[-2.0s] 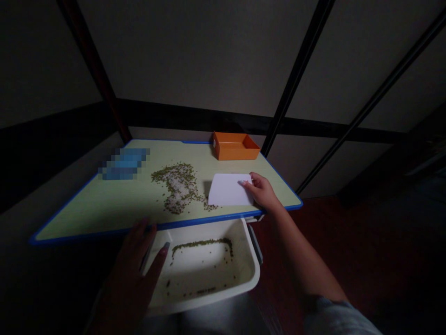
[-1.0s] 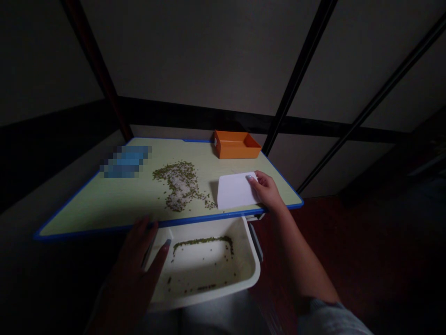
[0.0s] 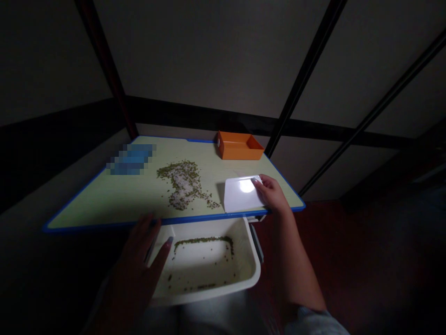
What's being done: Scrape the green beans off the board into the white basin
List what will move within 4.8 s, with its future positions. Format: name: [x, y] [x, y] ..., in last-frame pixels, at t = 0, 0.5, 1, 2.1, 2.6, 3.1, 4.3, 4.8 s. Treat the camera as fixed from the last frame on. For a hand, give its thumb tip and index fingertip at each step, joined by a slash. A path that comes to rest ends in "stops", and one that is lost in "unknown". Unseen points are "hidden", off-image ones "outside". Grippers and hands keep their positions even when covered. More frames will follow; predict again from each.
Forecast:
white plastic scraper: [244, 194] [243, 194] [241, 191] [242, 190] [245, 183] [243, 185] [240, 186] [246, 182]
right hand: [252, 180]/[255, 186] [252, 180]/[254, 186] [251, 180]/[255, 185] [251, 178]/[252, 184] [257, 173]/[260, 181] [256, 174]/[258, 181] [250, 177]/[255, 182] [257, 172]/[259, 179]

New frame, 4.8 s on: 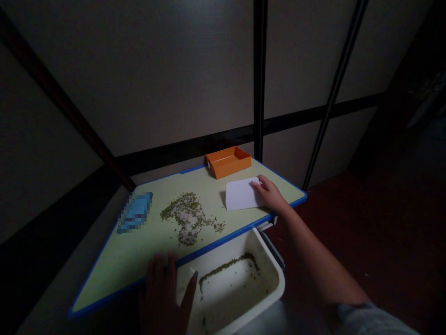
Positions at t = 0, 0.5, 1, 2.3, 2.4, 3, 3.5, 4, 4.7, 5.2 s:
white plastic scraper: [244, 195] [240, 191] [235, 192] [240, 198] [239, 198] [240, 199] [240, 198] [238, 200] stops
right hand: [250, 182]/[255, 187] [249, 183]/[255, 187] [243, 182]/[250, 186] [245, 184]/[250, 188] [246, 184]/[250, 188] [246, 184]/[250, 189] [247, 185]/[249, 188] [245, 187]/[248, 189] stops

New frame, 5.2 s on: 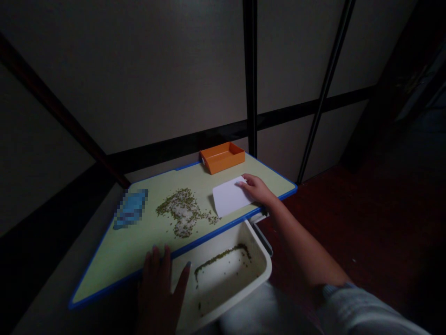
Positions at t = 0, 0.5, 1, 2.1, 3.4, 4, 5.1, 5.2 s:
white plastic scraper: [231, 196] [231, 199] [231, 201] [231, 205] [233, 194] [231, 204] [235, 185] [235, 188]
right hand: [235, 184]/[239, 185] [234, 185]/[239, 187] [234, 190]/[239, 189] [232, 194]/[236, 191] [238, 183]/[243, 181] [234, 192]/[239, 189] [243, 176]/[248, 176] [242, 178]/[246, 177]

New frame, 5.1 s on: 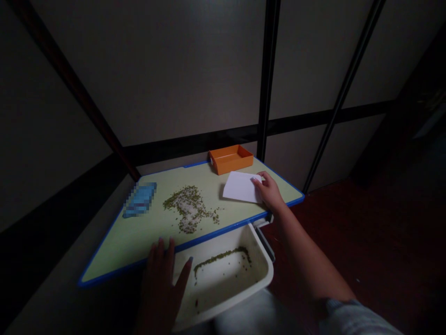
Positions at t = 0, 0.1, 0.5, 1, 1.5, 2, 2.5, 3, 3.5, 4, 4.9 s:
white plastic scraper: [242, 187] [242, 190] [242, 193] [241, 194] [241, 195] [241, 195] [240, 196] [240, 196] [240, 198] [237, 198] [238, 194]
right hand: [251, 179]/[256, 179] [250, 181]/[254, 180] [248, 182]/[250, 181] [246, 184]/[249, 183] [246, 185]/[249, 183] [246, 185]/[249, 183] [245, 186]/[248, 184] [245, 186]/[248, 183] [245, 186]/[248, 185] [242, 189]/[249, 187] [246, 186]/[254, 186]

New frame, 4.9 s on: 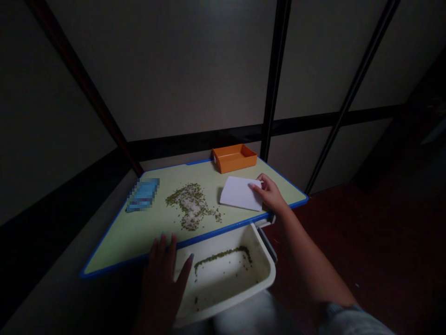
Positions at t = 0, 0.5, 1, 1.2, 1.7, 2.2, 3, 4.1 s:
white plastic scraper: [241, 194] [241, 195] [242, 193] [243, 191] [249, 185] [256, 175] [240, 188] [236, 190]
right hand: [249, 185]/[258, 185] [247, 187]/[256, 187] [249, 185]/[257, 186] [251, 183]/[259, 185] [258, 179]/[263, 181] [268, 175]/[272, 176] [249, 185]/[253, 189] [248, 192]/[245, 191]

